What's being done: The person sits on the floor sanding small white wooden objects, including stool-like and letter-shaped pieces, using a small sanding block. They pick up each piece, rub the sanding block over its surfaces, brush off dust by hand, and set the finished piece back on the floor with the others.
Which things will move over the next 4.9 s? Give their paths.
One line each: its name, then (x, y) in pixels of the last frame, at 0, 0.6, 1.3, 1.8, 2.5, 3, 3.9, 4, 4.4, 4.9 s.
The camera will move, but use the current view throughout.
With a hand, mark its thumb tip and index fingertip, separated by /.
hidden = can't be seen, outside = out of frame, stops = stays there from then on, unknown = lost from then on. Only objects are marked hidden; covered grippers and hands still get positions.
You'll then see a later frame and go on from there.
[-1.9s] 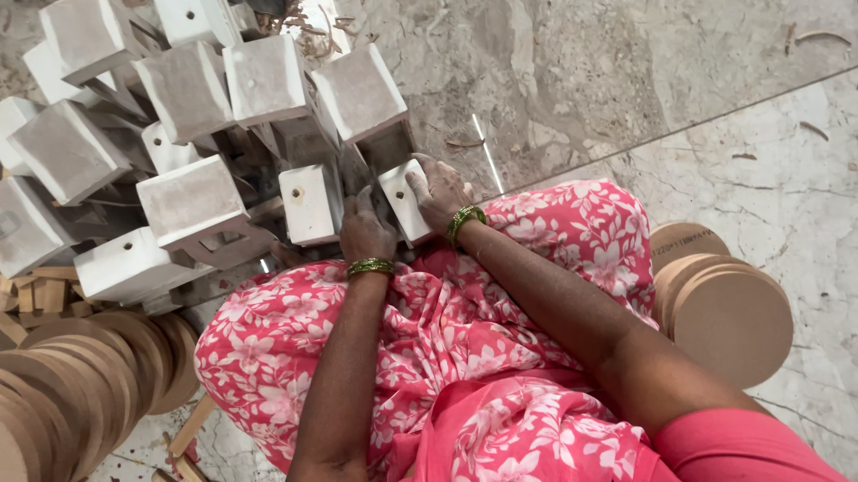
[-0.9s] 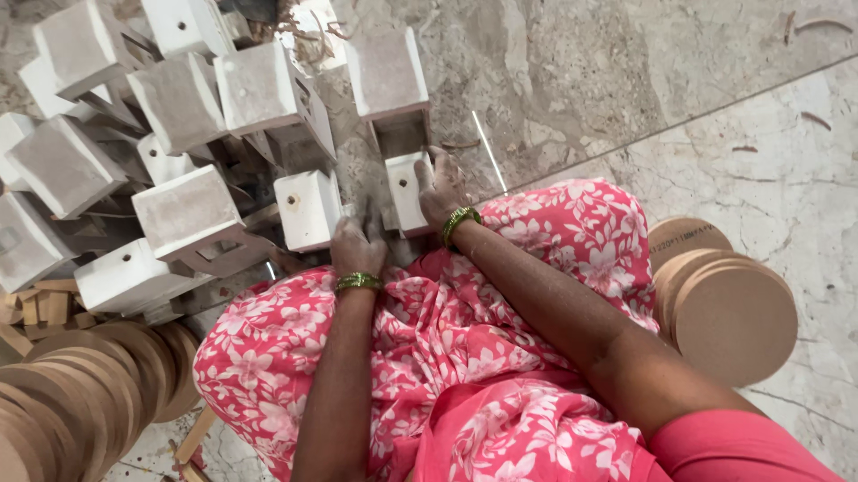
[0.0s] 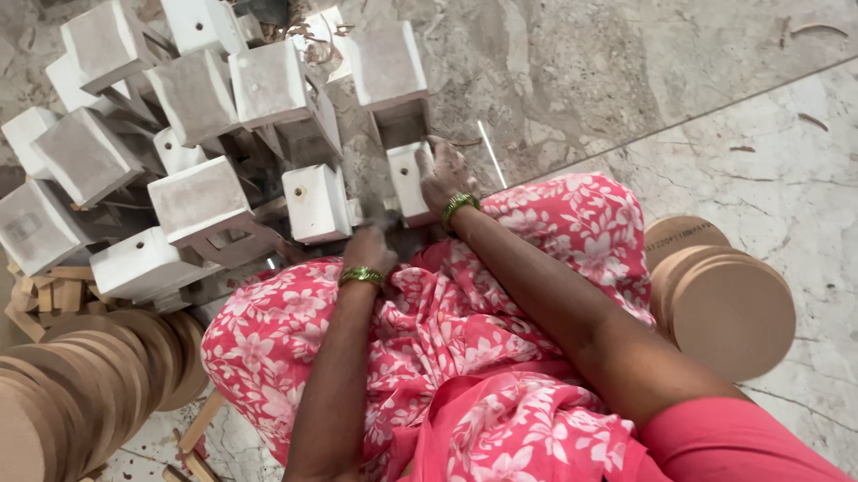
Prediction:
white wooden toy tractor body: (404, 138) (399, 133) (382, 123) stops
small dark sanding pad: (427, 167) (465, 131) (445, 152) (433, 166) (435, 158) (425, 164) (417, 152) (412, 155) (423, 150) (431, 181)
left hand: (384, 242)/(389, 221) (429, 217)/(395, 136) (415, 214)/(378, 125) (413, 215)/(377, 125) (414, 215)/(370, 125) (413, 213)/(373, 125) (405, 215)/(363, 129) (405, 215)/(362, 129) (401, 216)/(364, 128) (405, 216)/(370, 129)
right hand: (418, 151)/(429, 136) (458, 139)/(461, 127) (429, 177)/(430, 173) (427, 180)/(431, 176) (430, 174)/(436, 168) (435, 173)/(431, 169) (420, 163)/(418, 162) (416, 159)/(415, 158) (423, 167)/(421, 164) (434, 190)/(430, 190)

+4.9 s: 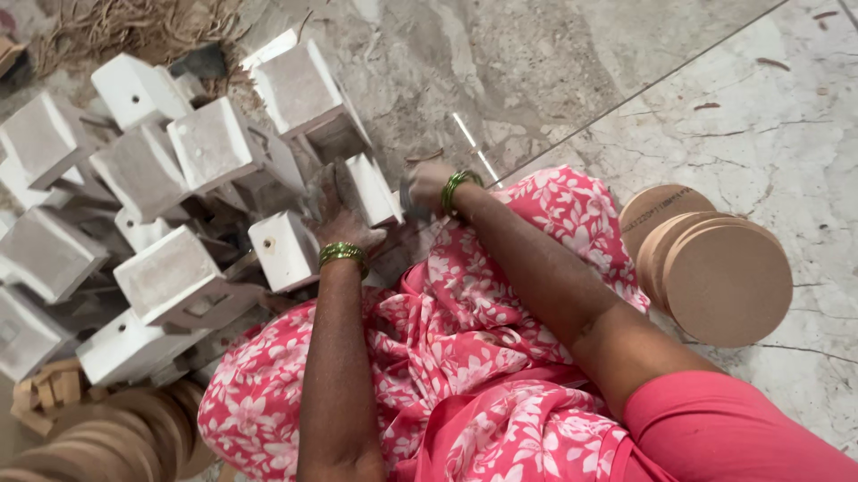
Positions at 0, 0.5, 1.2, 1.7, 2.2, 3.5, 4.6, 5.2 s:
white wooden toy tractor body: (342, 150) (345, 150) (347, 152) (345, 150) (345, 149) (345, 152) (362, 143) (369, 135)
small dark sanding pad: (409, 195) (407, 181) (391, 159) (411, 173) (414, 165) (390, 173) hidden (403, 256)
left hand: (390, 237)/(336, 158) (393, 236)/(338, 156) (398, 236)/(340, 159) (395, 231)/(339, 152) (399, 230)/(343, 152) (395, 235)/(341, 156) (415, 275)/(383, 221) (401, 271)/(383, 218)
right hand: (414, 204)/(410, 204) (417, 193)/(407, 190) (402, 163)/(388, 154) (419, 188)/(411, 180) (415, 180)/(413, 172) (397, 176)/(385, 167) (419, 231)/(414, 237) (410, 257)/(401, 258)

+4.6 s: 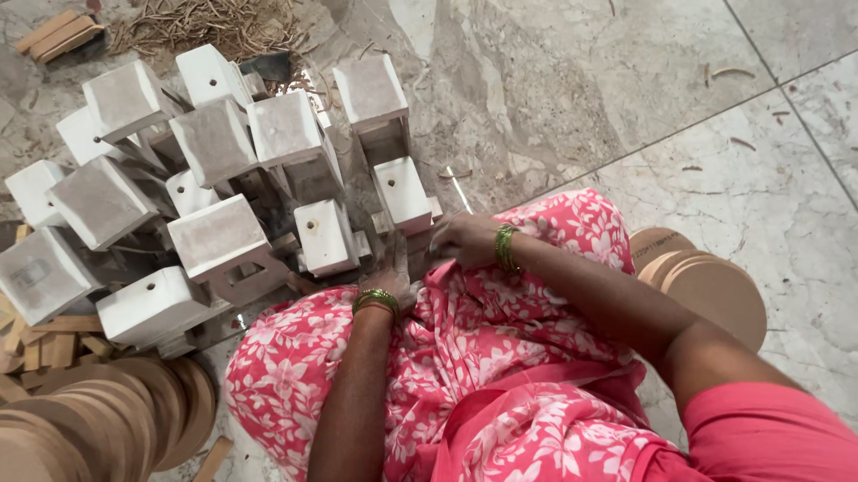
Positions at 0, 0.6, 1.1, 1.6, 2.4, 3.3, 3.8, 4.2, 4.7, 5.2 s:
white wooden toy tractor body: (390, 158) (397, 152) (391, 152) (387, 154) (407, 160) (437, 220) (418, 220) (392, 217) (379, 213) (385, 219)
small dark sanding pad: hidden (417, 264) (420, 241) (424, 219) (463, 169) (458, 183) (436, 176) (400, 201) (408, 177) (394, 200)
left hand: (422, 287)/(397, 232) (408, 283)/(397, 230) (391, 272)/(373, 228) (393, 243)/(360, 198) (414, 237)/(396, 216) (405, 235)/(404, 257) (441, 266)/(360, 229) (426, 239)/(388, 206) (411, 231)/(356, 203) (427, 243)/(374, 209)
right hand: (434, 243)/(428, 248) (424, 266)/(415, 265) (418, 237)/(415, 235) (427, 225)/(428, 213) (458, 175)/(452, 159) (474, 194)/(449, 174) (444, 190)/(430, 164) (408, 215)/(391, 195) (403, 193)/(391, 185) (404, 196)/(395, 195)

